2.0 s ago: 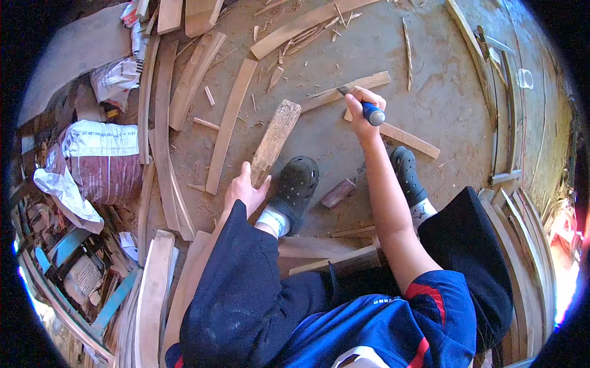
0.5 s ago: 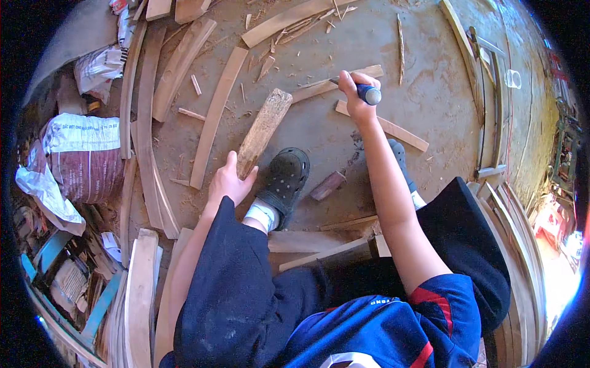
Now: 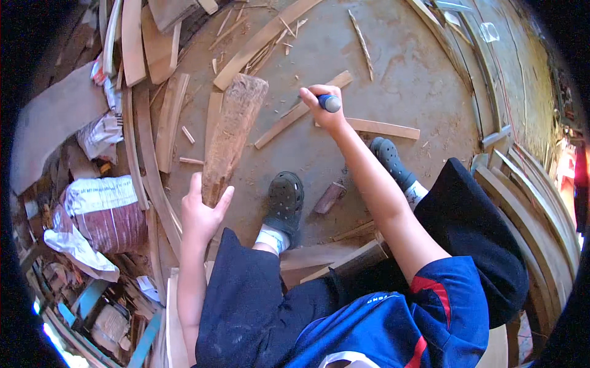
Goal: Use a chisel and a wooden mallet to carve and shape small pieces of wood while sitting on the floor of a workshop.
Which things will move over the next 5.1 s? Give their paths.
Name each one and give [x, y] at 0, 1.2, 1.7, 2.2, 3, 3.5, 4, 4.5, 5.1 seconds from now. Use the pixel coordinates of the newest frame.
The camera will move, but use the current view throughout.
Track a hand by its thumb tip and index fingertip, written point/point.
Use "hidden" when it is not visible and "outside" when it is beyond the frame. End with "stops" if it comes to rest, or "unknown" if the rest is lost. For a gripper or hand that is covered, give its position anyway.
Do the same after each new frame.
thick wooden mallet block: [231, 138] [274, 162] [273, 161] [274, 160] [276, 156] [272, 157] [270, 156] [267, 160] [273, 164]
blue-handled chisel: [321, 99] [338, 110] [324, 122] [328, 112] [341, 107] [327, 116] [314, 112] [346, 101] [321, 128]
left hand: [232, 190]/[212, 177] [268, 196]/[249, 189] [268, 197]/[249, 189] [268, 197]/[251, 188] [269, 194]/[252, 184] [269, 191]/[250, 183] [267, 192]/[248, 186] [260, 198]/[241, 187] [268, 199]/[249, 191]
right hand: [300, 92]/[313, 104] [319, 99]/[330, 113] [306, 116]/[318, 124] [308, 102]/[314, 112] [330, 99]/[336, 113] [307, 110]/[318, 117] [294, 101]/[303, 111] [329, 86]/[329, 99] [301, 126]/[316, 130]

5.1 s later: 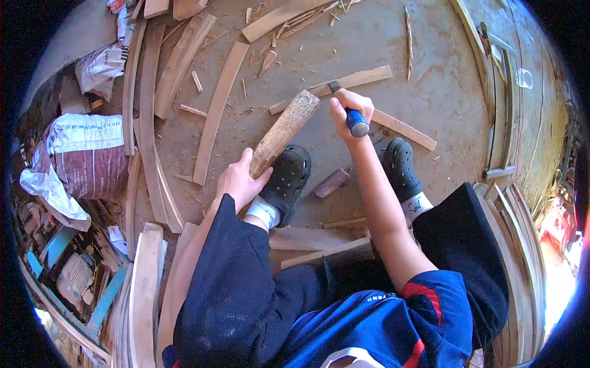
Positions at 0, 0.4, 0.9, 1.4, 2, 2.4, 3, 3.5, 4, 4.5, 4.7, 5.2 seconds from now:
thick wooden mallet block: [284, 133] [283, 133] [272, 64] [287, 67] [301, 91] [309, 95] [281, 140] [282, 139] [282, 140] [279, 138] [262, 110] [281, 134]
blue-handled chisel: [349, 110] [346, 102] [339, 63] [339, 55] hidden hidden [358, 119] [357, 125] [351, 127] [339, 128] [331, 122] [332, 129]
left hand: [270, 170]/[251, 156] [269, 170]/[251, 156] [251, 169]/[212, 126] [266, 133]/[233, 102] [275, 152]/[245, 120] [280, 155]/[250, 119] [267, 177]/[248, 163] [268, 177]/[248, 161] [268, 176]/[249, 163] [268, 175]/[248, 162] [247, 170]/[224, 148] [250, 195]/[223, 163]
right hand: [329, 101]/[342, 111] [325, 88]/[336, 101] [314, 55]/[323, 65] [313, 51]/[318, 60] [310, 57]/[314, 47] [317, 62]/[327, 63] [341, 110]/[348, 117] [341, 117]/[348, 125] [335, 123]/[343, 130] [320, 127]/[331, 131] [311, 113]/[321, 121] [292, 103]/[298, 94]

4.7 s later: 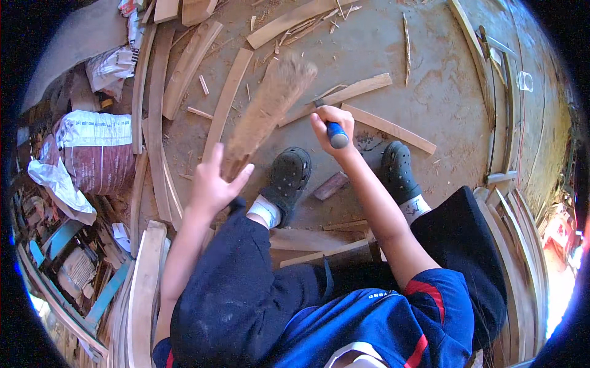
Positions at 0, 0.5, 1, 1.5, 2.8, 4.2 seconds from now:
thick wooden mallet block: [265, 112] [282, 135] [258, 144] [276, 148] [278, 147] [282, 99]
blue-handled chisel: [331, 125] [332, 132] [333, 138] [344, 116] [364, 102] [335, 76]
left hand: [249, 169]/[229, 147] [251, 192]/[226, 160] [240, 187]/[222, 176] [261, 183]/[244, 172] [264, 182]/[247, 168] [269, 158]/[243, 135]
right hand: [312, 116]/[322, 124] [294, 106]/[300, 97] [319, 135]/[327, 142] [326, 111]/[336, 117] [356, 93]/[359, 104] [312, 72]/[318, 73]

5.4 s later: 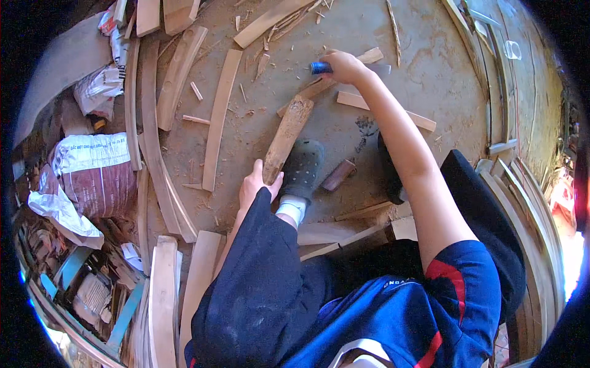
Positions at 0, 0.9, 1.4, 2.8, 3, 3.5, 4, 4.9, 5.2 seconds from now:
thick wooden mallet block: [287, 138] [275, 118] [268, 130] stops
blue-handled chisel: [343, 68] [374, 49] [327, 65] [331, 88] [340, 96] [383, 62] [449, 32] hidden hidden
thin curved wood strip with split edge: [327, 82] [321, 44] [309, 59] [297, 96] [307, 95] [302, 58] [391, 21] hidden hidden
left hand: [281, 174]/[261, 162] [267, 154]/[249, 140] [295, 61]/[280, 46] [279, 111]/[281, 100] [286, 110]/[289, 101] [254, 101]/[264, 85] [181, 92]/[191, 74] unknown
right hand: [322, 72]/[319, 62] [350, 50]/[350, 46] [323, 68]/[327, 68] [322, 98]/[329, 90] [334, 106]/[323, 98] [360, 61]/[366, 52] outside unknown

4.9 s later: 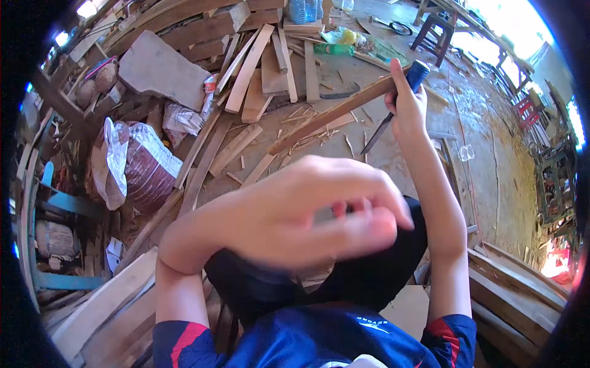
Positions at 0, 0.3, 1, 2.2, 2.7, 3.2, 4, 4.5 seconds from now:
blue-handled chisel: [396, 104] [387, 102] [384, 103] [381, 122] [413, 111] [369, 160] [369, 175] [353, 166]
thin curved wood strip with split edge: [336, 111] [325, 95] [322, 90] [328, 100] [340, 77] [336, 157] [319, 167] [319, 167]
left hand: [387, 222]/[390, 226] [323, 246]/[325, 220] [292, 238]/[297, 211] unknown
right hand: [392, 63]/[396, 79] [397, 56]/[397, 76] [397, 58]/[396, 76] [404, 69]/[405, 84] [444, 72]/[432, 81] [371, 134]/[370, 146] [362, 165]/[360, 173] [347, 159]/[346, 167]

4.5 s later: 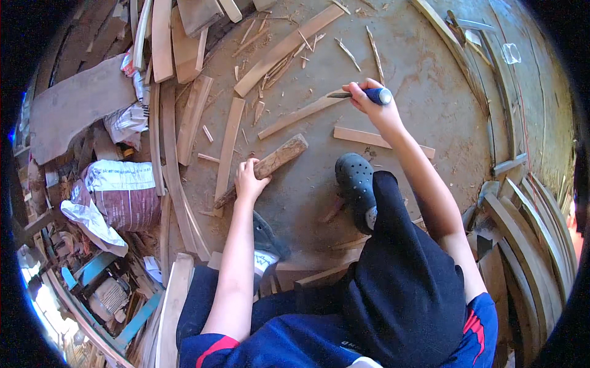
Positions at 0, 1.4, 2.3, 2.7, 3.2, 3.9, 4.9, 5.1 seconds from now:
thick wooden mallet block: [265, 168] [268, 166] [254, 113] [316, 82] [335, 91] [334, 104] [375, 58] [341, 99]
blue-handled chisel: [363, 95] [363, 86] [340, 72] [332, 84] hidden hidden [348, 80] hidden
left hand: [269, 179]/[256, 162] [271, 177]/[258, 162] [238, 155]/[221, 133] [288, 123]/[265, 91] [302, 132]/[280, 95] [307, 142]/[281, 113] [331, 116]/[297, 68] [312, 127]/[285, 96]
right hand: [350, 86]/[352, 96] [352, 73]/[353, 82] [323, 63]/[328, 73] [321, 66]/[320, 65] [316, 73]/[319, 66] [329, 84]/[327, 72] [324, 76]/[326, 81] [327, 73]/[330, 71]

